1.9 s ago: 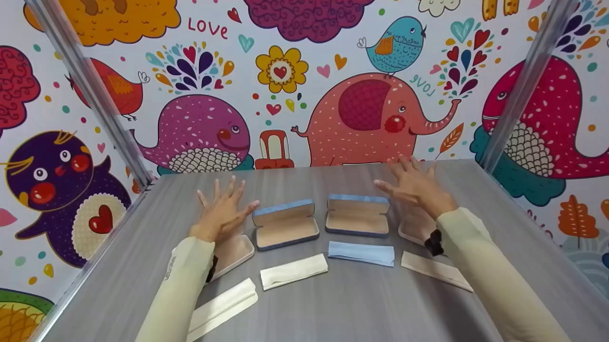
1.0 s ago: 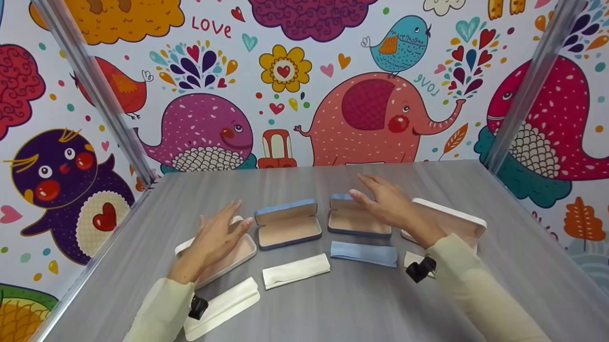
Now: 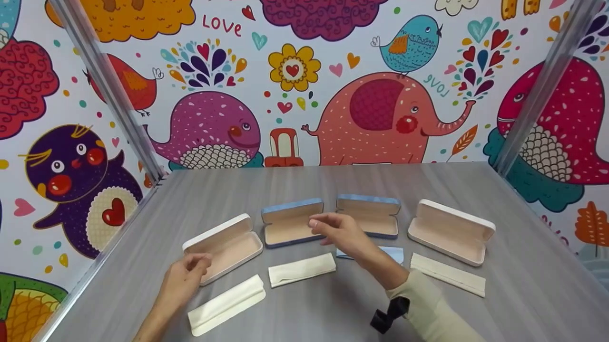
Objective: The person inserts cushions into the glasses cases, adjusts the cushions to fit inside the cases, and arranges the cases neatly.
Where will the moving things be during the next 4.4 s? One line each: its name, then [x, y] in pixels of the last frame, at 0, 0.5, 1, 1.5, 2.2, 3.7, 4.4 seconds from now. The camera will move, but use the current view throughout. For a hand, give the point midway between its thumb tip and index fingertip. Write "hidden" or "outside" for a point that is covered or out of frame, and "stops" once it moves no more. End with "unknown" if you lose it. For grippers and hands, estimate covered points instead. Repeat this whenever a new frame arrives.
cream folded cloth cushion: [226, 305] [226, 305] [226, 305] [229, 305] [228, 306] [229, 293] [230, 272]
left hand: [208, 262] [197, 293] [197, 310] [199, 317] [197, 319] [200, 304] [202, 284]
right hand: [309, 226] [274, 259] [257, 274] [252, 284] [255, 289] [257, 274] [259, 258]

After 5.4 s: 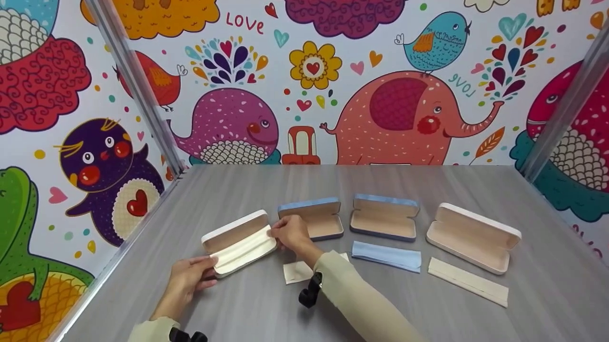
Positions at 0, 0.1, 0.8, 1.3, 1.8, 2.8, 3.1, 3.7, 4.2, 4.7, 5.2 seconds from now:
left hand: [214, 264] [215, 264] [213, 264] [215, 265] [213, 266] [199, 248] [204, 245] [203, 246] [206, 248] [206, 251] [207, 254]
right hand: [269, 237] [269, 236] [268, 238] [270, 238] [269, 239] [269, 215] [267, 216] [266, 216] [264, 217] [266, 219] [264, 228]

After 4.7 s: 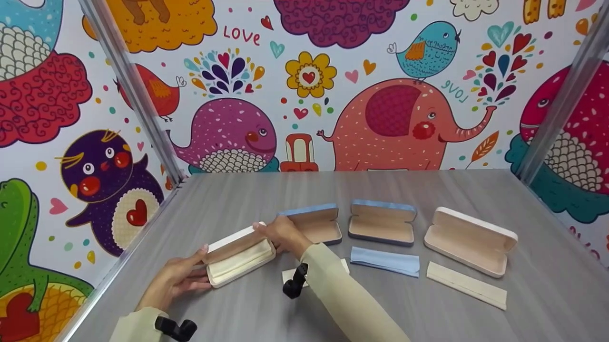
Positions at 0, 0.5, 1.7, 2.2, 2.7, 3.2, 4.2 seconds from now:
left hand: [205, 259] [206, 262] [212, 270] stops
right hand: [264, 226] [263, 235] [265, 248] [266, 246] [268, 248] stops

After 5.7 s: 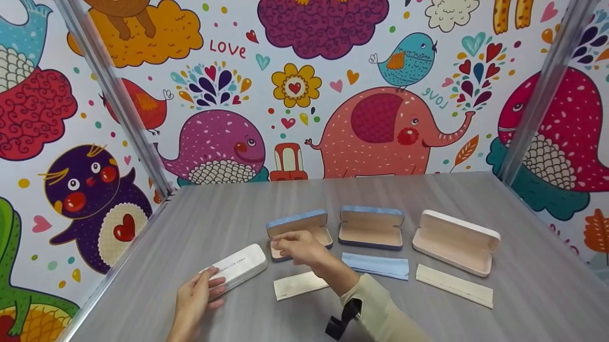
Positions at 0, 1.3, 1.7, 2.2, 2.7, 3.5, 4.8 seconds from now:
cream folded cloth cushion: [301, 284] [301, 284] [301, 284] [311, 283] [310, 282] [310, 276] [307, 262]
left hand: [214, 273] [274, 283] [275, 286] [277, 289] [276, 291] [279, 288] [277, 270]
right hand: [272, 247] [329, 256] [331, 263] [330, 269] [330, 276] [332, 266] [329, 253]

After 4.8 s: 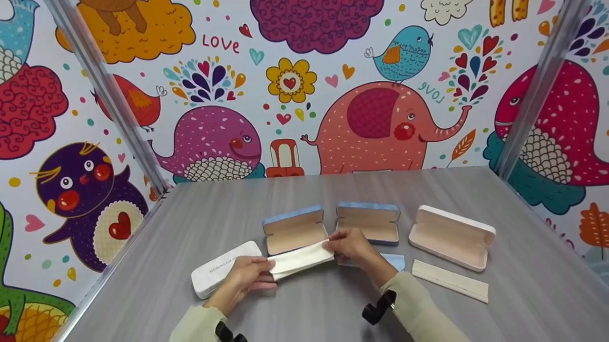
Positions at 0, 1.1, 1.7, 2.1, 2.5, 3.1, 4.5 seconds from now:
cream folded cloth cushion: [301, 259] [293, 240] [294, 237] [294, 237] [294, 238] [296, 243] [296, 243]
left hand: [273, 267] [268, 247] [268, 245] [267, 245] [264, 244] [256, 231] [266, 224]
right hand: [324, 249] [316, 231] [317, 229] [318, 229] [318, 228] [323, 218] [319, 213]

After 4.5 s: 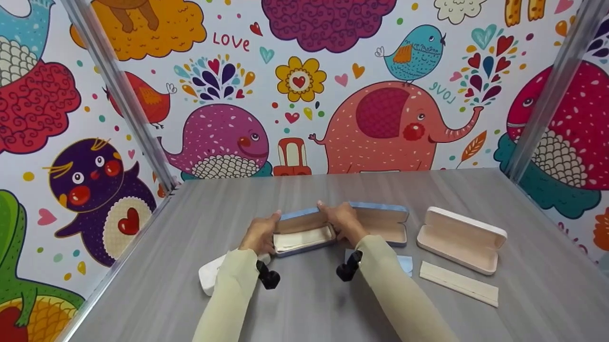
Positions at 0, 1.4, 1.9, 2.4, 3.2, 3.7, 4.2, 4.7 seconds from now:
left hand: [273, 223] [281, 235] [279, 239] [280, 241] stops
right hand: [327, 213] [327, 228] [331, 233] stops

